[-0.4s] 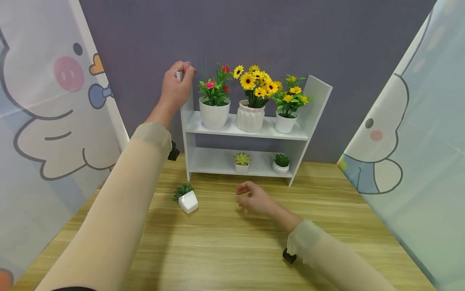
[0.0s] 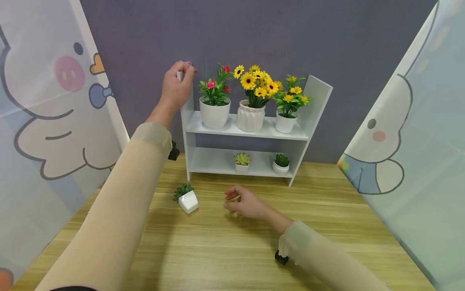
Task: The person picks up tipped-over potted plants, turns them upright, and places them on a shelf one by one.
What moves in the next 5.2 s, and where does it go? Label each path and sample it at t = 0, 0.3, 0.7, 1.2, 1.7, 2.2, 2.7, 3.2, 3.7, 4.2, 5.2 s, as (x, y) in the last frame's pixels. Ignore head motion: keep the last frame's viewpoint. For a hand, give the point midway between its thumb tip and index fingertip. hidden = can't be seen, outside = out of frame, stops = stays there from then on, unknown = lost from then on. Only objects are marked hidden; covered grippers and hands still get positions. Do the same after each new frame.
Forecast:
dark green succulent in white angular pot: (187, 199) (187, 199) (187, 199) (187, 199) (186, 197) (187, 197) (187, 197) (188, 198) (189, 198) (193, 198) (201, 200)
right hand: (223, 203) (215, 205) (207, 206) (193, 210) (189, 207) (189, 207) (188, 202) (185, 200) (189, 203) (196, 206) (205, 207)

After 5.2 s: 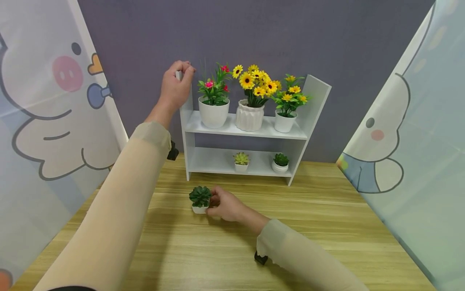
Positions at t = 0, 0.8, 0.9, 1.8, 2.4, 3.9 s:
dark green succulent in white angular pot: (201, 200) (201, 197) (202, 194) (208, 167) (211, 162) (208, 159)
right hand: (204, 207) (203, 203) (203, 198) (212, 169) (213, 164) (211, 163)

